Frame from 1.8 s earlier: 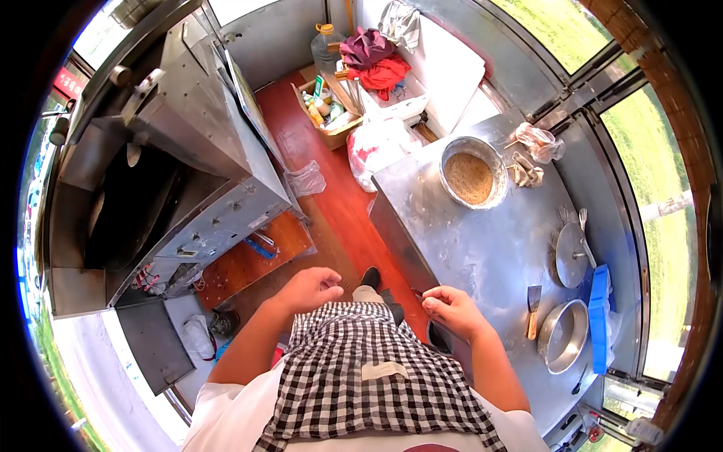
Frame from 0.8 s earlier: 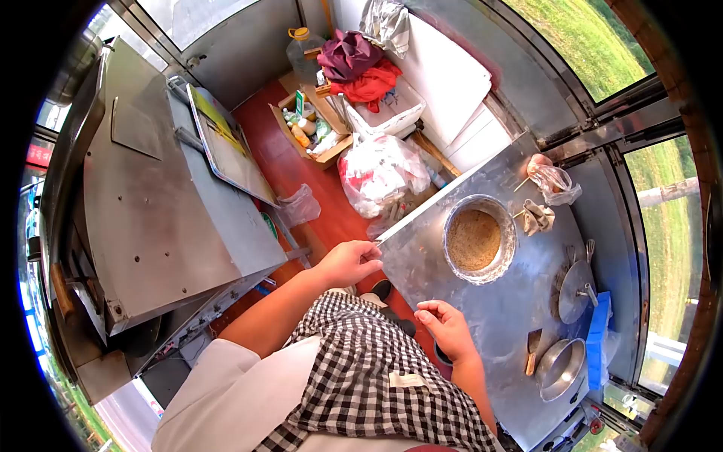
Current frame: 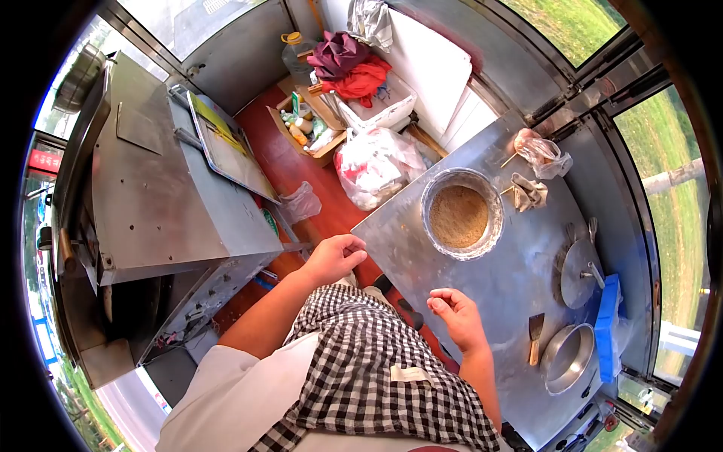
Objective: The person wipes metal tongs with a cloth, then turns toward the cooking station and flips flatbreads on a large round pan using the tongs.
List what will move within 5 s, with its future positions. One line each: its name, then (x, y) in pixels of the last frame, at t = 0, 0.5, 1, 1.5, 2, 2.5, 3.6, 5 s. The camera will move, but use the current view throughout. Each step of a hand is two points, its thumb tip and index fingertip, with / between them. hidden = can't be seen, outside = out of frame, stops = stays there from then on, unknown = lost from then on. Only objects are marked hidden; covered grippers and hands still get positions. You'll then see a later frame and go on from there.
metal tongs: (585, 235) (585, 235) (585, 235) (585, 235) (585, 235) (585, 235) (585, 235) (580, 253)
round metal press with handle: (580, 273) (580, 273) (580, 273) (580, 273) (580, 273) (580, 273) (580, 272) (525, 250)
left hand: (362, 255)/(361, 249) (371, 254)/(370, 246) (373, 248)/(373, 241) (380, 243)/(380, 237) (385, 242)/(385, 236) (380, 233)/(381, 229) (405, 278)/(402, 271) (405, 298)/(400, 291)
right hand: (436, 302)/(433, 295) (445, 309)/(442, 303) (446, 305)/(445, 297) (450, 311)/(447, 306) (459, 312)/(455, 308) (528, 302)/(524, 300) (599, 271)/(596, 269) (579, 278)/(593, 275)

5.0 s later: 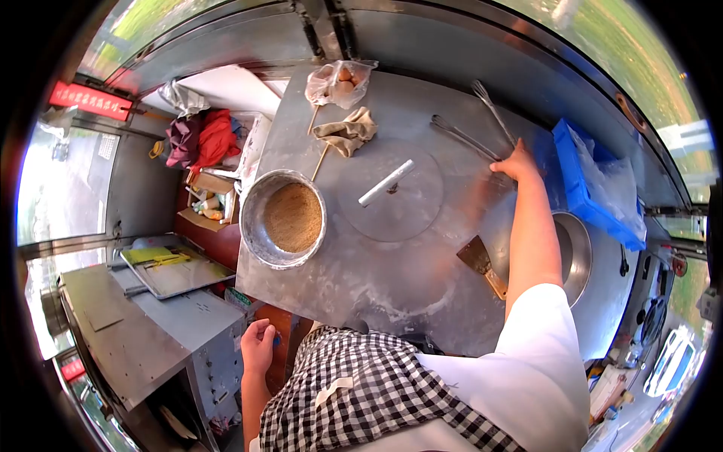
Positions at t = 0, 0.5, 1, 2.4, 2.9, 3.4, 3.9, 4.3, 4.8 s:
metal tongs: (486, 132) (473, 124) (351, 221) (237, 272) (236, 306) (251, 320) (264, 322) (273, 320) (286, 316)
wooden-handled scraper: (482, 266) (482, 266) (482, 266) (482, 266) (482, 266) (482, 266) (478, 268) (484, 262) (271, 305)
left hand: (272, 328)/(269, 322) (275, 353)/(271, 348) (273, 383)/(271, 377) (249, 324)/(248, 296) (244, 340)/(245, 324) (252, 339)/(257, 339) (264, 337)/(268, 341) (272, 334)/(276, 337) (284, 329)/(289, 332)
right hand: (497, 165)/(519, 146) (477, 176)/(501, 166) (338, 296)/(351, 288) (249, 346)/(254, 319) (327, 169)/(335, 159) (458, 249)/(475, 237) (461, 285)/(480, 269) (473, 282)/(484, 277) (268, 326)/(266, 316)

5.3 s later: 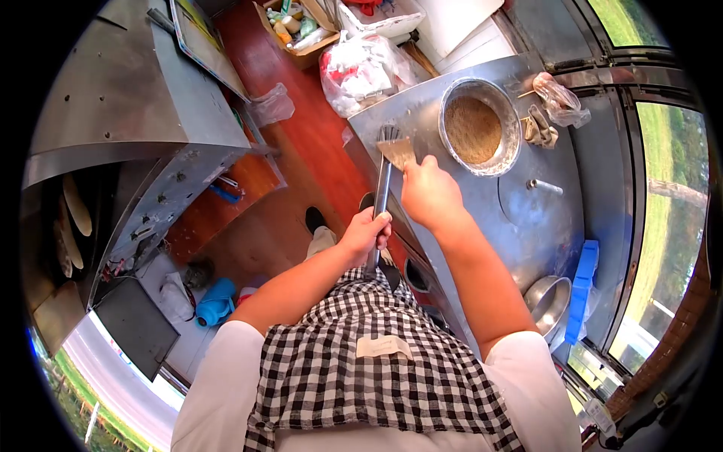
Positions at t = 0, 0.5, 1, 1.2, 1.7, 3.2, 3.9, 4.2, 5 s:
metal tongs: (381, 199) (351, 182) (350, 152) (369, 155) (381, 160) (334, 203) (358, 200) (365, 205) (345, 200)
wooden-handled scraper: (402, 160) (424, 164) (441, 176) (432, 174) stops
beige cloth: (539, 128) (539, 128) (539, 128) (539, 128) (542, 121) (397, 125) (351, 181) (335, 190) (333, 146)
left hand: (388, 215)/(387, 221) (359, 205)/(359, 210) (357, 184)/(356, 185) (373, 190)/(371, 190) (387, 193)/(384, 196) (335, 242)/(324, 237) (325, 206)/(338, 227) (342, 213)/(356, 231) (325, 207)/(335, 235)
right hand: (412, 183)/(416, 179) (428, 186)/(434, 172) (457, 190)/(459, 178) (552, 140)/(558, 133) (556, 126)/(560, 124) (427, 98)/(424, 99) (380, 171)/(354, 158) (351, 179)/(338, 173) (355, 124)/(346, 119)

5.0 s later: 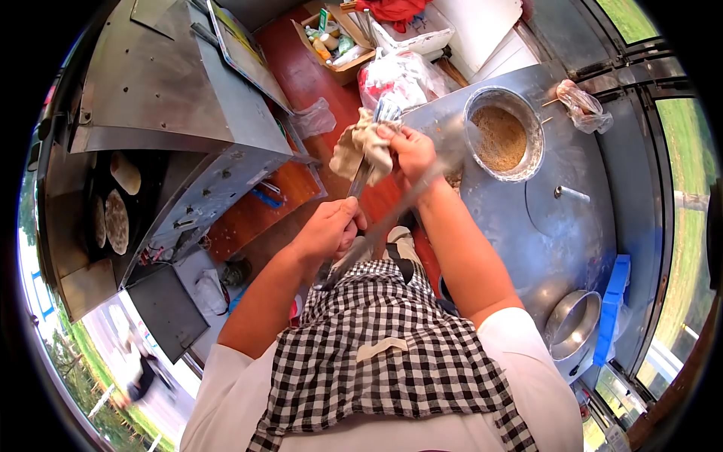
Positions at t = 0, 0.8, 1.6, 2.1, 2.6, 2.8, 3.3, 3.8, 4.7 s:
metal tongs: (371, 194) (354, 193) (338, 166) (340, 186) (340, 191) (351, 198) (338, 208) (318, 188) (360, 155)
beige cloth: (363, 148) (393, 154) (386, 164) (364, 141) (393, 153) (409, 150) (379, 176) (448, 147) (335, 180)
left hand: (353, 200)/(361, 226) (320, 197)/(338, 223) (331, 195)/(328, 210) (334, 213)/(321, 223) (329, 222)/(314, 229) (335, 228)/(319, 231) (333, 232)/(316, 231) (303, 221)/(292, 230) (343, 188)/(350, 202)
right hand: (381, 128)/(374, 125) (418, 143)/(402, 138) (401, 166)/(392, 155) (388, 112)/(379, 111) (409, 143)/(399, 141) (428, 134)/(420, 131) (386, 179)/(392, 172) (472, 114)/(452, 132) (359, 188)/(351, 174)

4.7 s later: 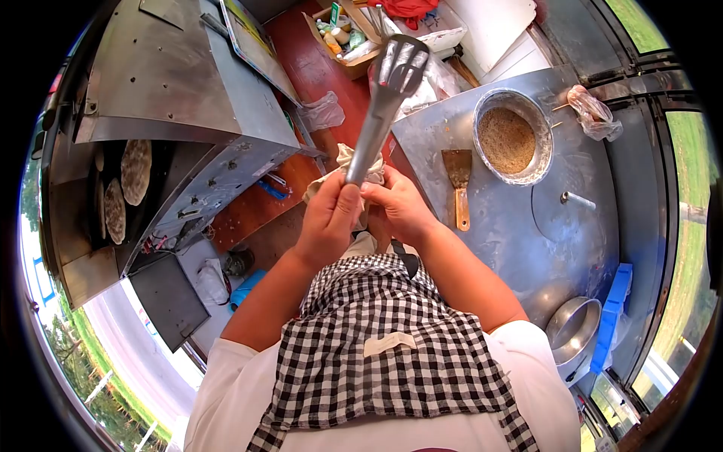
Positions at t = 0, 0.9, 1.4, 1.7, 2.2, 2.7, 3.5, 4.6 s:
metal tongs: (368, 153) (403, 125) (387, 150) (353, 168) (316, 192) (350, 186) (237, 230) (127, 230)
beige cloth: (342, 176) (362, 138) (404, 105) (441, 97) (438, 136) stops
left hand: (351, 185)/(357, 199) (349, 206)/(337, 209) (327, 240)/(315, 244) (306, 266)/(298, 269) (301, 274)/(299, 284) (353, 259)/(352, 269) (277, 295)/(274, 293) (241, 309)/(246, 311)
right hand: (366, 185)/(359, 170) (383, 133)/(383, 130) (426, 98)/(429, 94) (448, 91)/(453, 89) (441, 138)/(463, 123) (390, 185)/(384, 167) (286, 292)/(280, 252) (142, 235)/(147, 237)

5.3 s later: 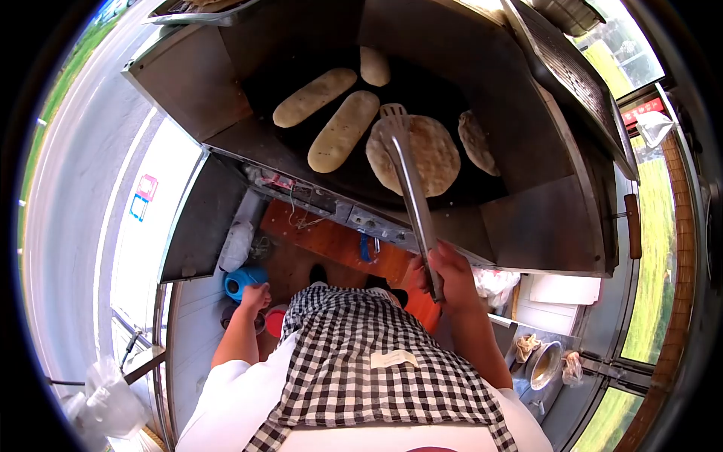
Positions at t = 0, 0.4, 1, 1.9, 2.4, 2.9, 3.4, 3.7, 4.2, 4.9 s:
metal tongs: (415, 198) (424, 204) (428, 193) (386, 187) (347, 184) (342, 171) (368, 165) (347, 194) (373, 212) (463, 260)
long oval flatbread: (314, 97) (314, 97) (314, 97) (314, 97) (326, 116) (308, 90) (315, 95) (303, 120) (358, 135) (368, 142)
left hand: (267, 284)/(268, 290) (266, 273)/(265, 280) (270, 281)/(269, 287) (271, 289)/(270, 293) (266, 291)/(267, 297) (253, 288)/(255, 294) (250, 279)/(252, 286) (254, 286)/(254, 293) (252, 276)/(251, 283) (260, 272)/(258, 278)
right hand: (432, 255)/(421, 242) (437, 259)/(425, 252) (446, 245)/(436, 246) (423, 232)/(413, 242) (377, 217)/(369, 228) (361, 200)/(354, 208) (379, 195)/(371, 198) (368, 237)/(360, 232) (383, 257)/(372, 255) (460, 311)/(455, 300)

